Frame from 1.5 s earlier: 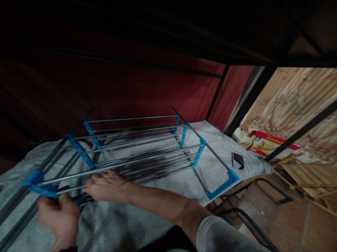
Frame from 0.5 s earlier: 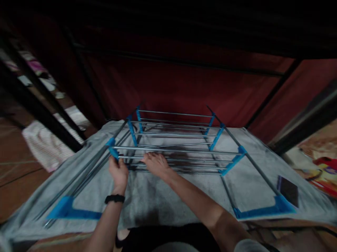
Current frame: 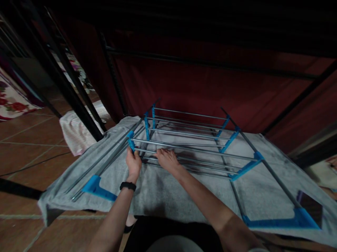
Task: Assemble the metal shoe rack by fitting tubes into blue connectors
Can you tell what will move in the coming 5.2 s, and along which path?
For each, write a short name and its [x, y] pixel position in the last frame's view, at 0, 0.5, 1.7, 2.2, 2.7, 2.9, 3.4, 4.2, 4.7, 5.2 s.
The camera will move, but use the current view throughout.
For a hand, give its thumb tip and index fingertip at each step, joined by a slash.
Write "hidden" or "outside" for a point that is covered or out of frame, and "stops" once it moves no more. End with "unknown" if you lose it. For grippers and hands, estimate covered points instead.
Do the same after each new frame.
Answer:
metal shoe rack with blue connectors: [189, 148] [181, 146] [185, 145] [187, 144] [187, 144] [187, 145] [185, 146] [186, 150] [182, 148] [182, 148]
left hand: [136, 151]/[136, 149] [142, 157]/[133, 146] [225, 164]/[226, 164] [227, 164]/[228, 163] [226, 163]/[227, 164] [226, 163]/[227, 163] [227, 165]/[227, 162] [215, 164]/[214, 163] [183, 177]/[188, 170] [177, 175]/[185, 170]

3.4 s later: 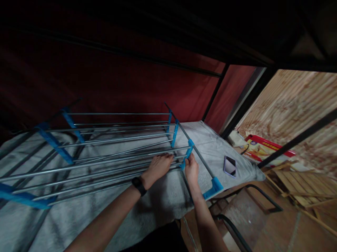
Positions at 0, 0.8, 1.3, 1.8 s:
left hand: [173, 161]/[174, 159] [162, 166]/[162, 164] [131, 193]/[137, 182] [125, 193]/[135, 182]
right hand: [188, 160]/[188, 152] [187, 161]/[188, 158] [184, 182]/[189, 170] [178, 180]/[178, 174]

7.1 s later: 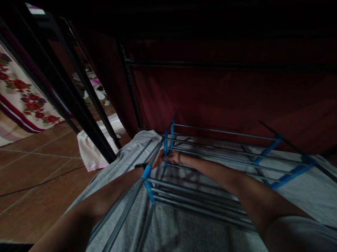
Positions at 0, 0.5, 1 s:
right hand: [165, 159]/[168, 163] [174, 161]/[169, 160] [173, 152]/[172, 152]

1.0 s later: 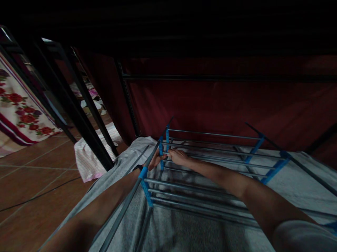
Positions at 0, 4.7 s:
metal shoe rack with blue connectors: [202, 182] [239, 194]
left hand: [168, 156]/[168, 155] outside
right hand: [168, 155]/[167, 156] outside

